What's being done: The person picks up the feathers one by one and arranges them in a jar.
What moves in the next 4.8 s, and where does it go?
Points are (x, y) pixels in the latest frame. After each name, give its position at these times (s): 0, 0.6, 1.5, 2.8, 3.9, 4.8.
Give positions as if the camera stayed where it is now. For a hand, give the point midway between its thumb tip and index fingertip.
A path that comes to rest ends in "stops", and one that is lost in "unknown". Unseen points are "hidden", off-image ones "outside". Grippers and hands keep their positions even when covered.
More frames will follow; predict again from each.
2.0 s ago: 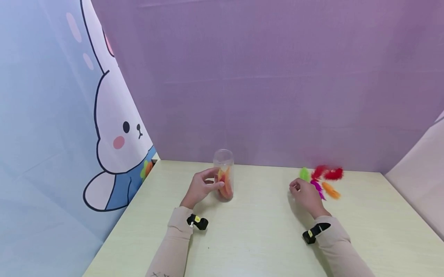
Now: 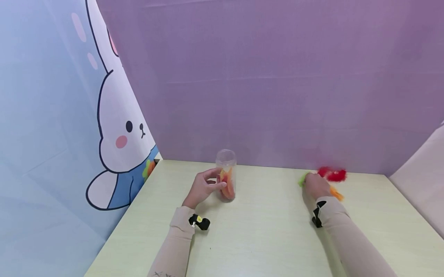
green feather: (303, 179) (304, 179) (295, 191) (289, 188) (283, 172) (280, 168)
right hand: (307, 186) (307, 181) (295, 172) (292, 188) (283, 170) (278, 164)

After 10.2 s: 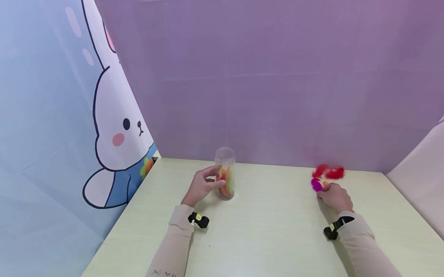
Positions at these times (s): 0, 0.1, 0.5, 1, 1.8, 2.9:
magenta feather: (317, 185) (317, 185) (314, 184) (307, 184) (296, 185) (287, 172)
right hand: (321, 194) (321, 195) (320, 197) (313, 192) (303, 189) (294, 172)

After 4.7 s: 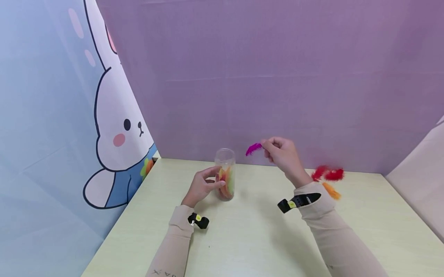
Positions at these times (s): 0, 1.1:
magenta feather: (254, 148) (238, 146)
right hand: (261, 146) (243, 142)

